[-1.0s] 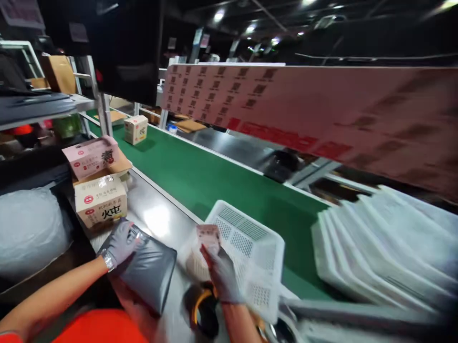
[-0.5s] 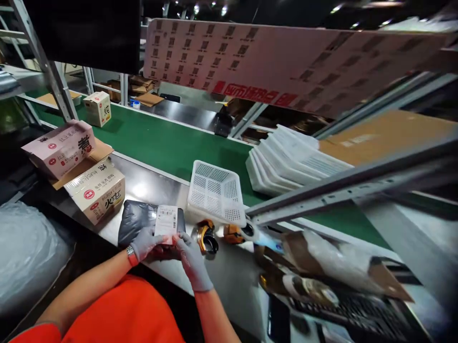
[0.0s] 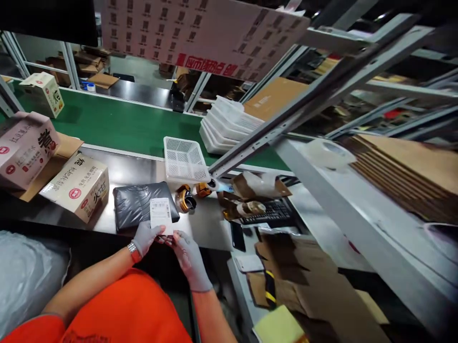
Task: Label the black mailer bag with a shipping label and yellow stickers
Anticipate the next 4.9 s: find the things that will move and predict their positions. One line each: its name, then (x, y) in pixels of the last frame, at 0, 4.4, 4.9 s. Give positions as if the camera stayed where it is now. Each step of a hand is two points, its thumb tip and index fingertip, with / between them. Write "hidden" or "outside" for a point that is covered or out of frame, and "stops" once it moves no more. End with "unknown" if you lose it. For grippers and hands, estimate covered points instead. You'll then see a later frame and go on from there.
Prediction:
white shipping label: (161, 215) (132, 207) (132, 207)
yellow sticker backing sheet: hidden (193, 295) (173, 266)
left hand: (167, 226)/(166, 224) (186, 282)/(192, 286) (161, 268)/(170, 260)
right hand: (172, 231)/(166, 232) (202, 281)/(192, 275) unknown

